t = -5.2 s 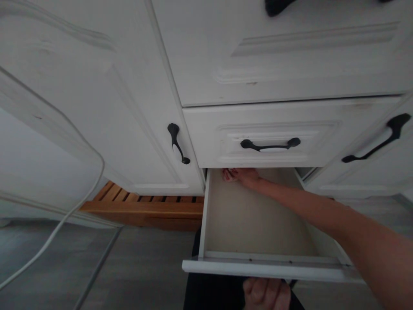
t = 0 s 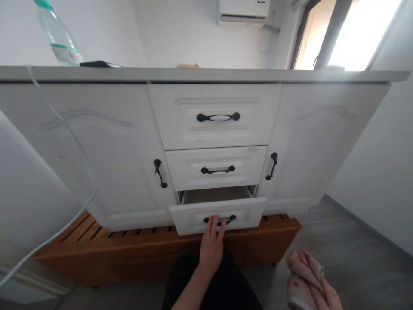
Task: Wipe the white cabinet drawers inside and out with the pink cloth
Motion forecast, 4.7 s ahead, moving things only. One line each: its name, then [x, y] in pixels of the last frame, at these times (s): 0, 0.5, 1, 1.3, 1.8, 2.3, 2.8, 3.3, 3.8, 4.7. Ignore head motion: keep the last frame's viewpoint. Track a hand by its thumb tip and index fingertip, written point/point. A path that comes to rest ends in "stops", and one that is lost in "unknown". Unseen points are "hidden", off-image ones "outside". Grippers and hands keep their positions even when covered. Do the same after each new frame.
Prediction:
pink cloth: [267, 216] [261, 193] [198, 196] [177, 204] [203, 207] [239, 225] [183, 211] [203, 222] [257, 219] [282, 264]
white drawer with black handle: [219, 217] [217, 202] stops
left hand: [216, 238]/[225, 220] [209, 229]/[214, 210] [197, 270]/[200, 248] [195, 268]/[197, 249] [195, 266]/[198, 250] [198, 267]/[201, 250] [195, 270]/[198, 251] [195, 267]/[198, 251] [197, 265]/[199, 251] [282, 270]/[274, 254]

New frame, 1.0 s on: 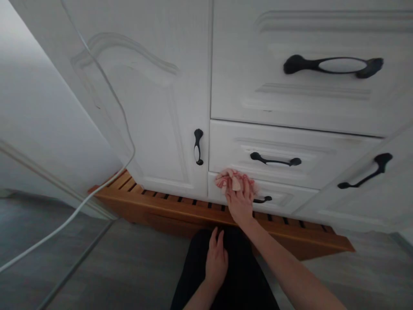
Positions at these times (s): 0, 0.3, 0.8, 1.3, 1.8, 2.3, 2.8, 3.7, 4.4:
pink cloth: [234, 183] [208, 184] [237, 195] [272, 224] [212, 192] [230, 208] [294, 223] [348, 308] outside
left hand: [218, 251]/[223, 231] [216, 248]/[220, 231] [216, 246]/[220, 231] [219, 248]/[223, 232] [216, 249]/[219, 232] [216, 246]/[220, 232] [218, 245]/[221, 232] outside/[335, 288] [334, 308]/[330, 302]
right hand: [227, 192]/[226, 179] [210, 193]/[198, 183] [243, 201]/[229, 194] [284, 231]/[270, 221] [215, 198]/[207, 193] [236, 211]/[226, 205] [299, 230]/[285, 219] outside/[344, 294] outside

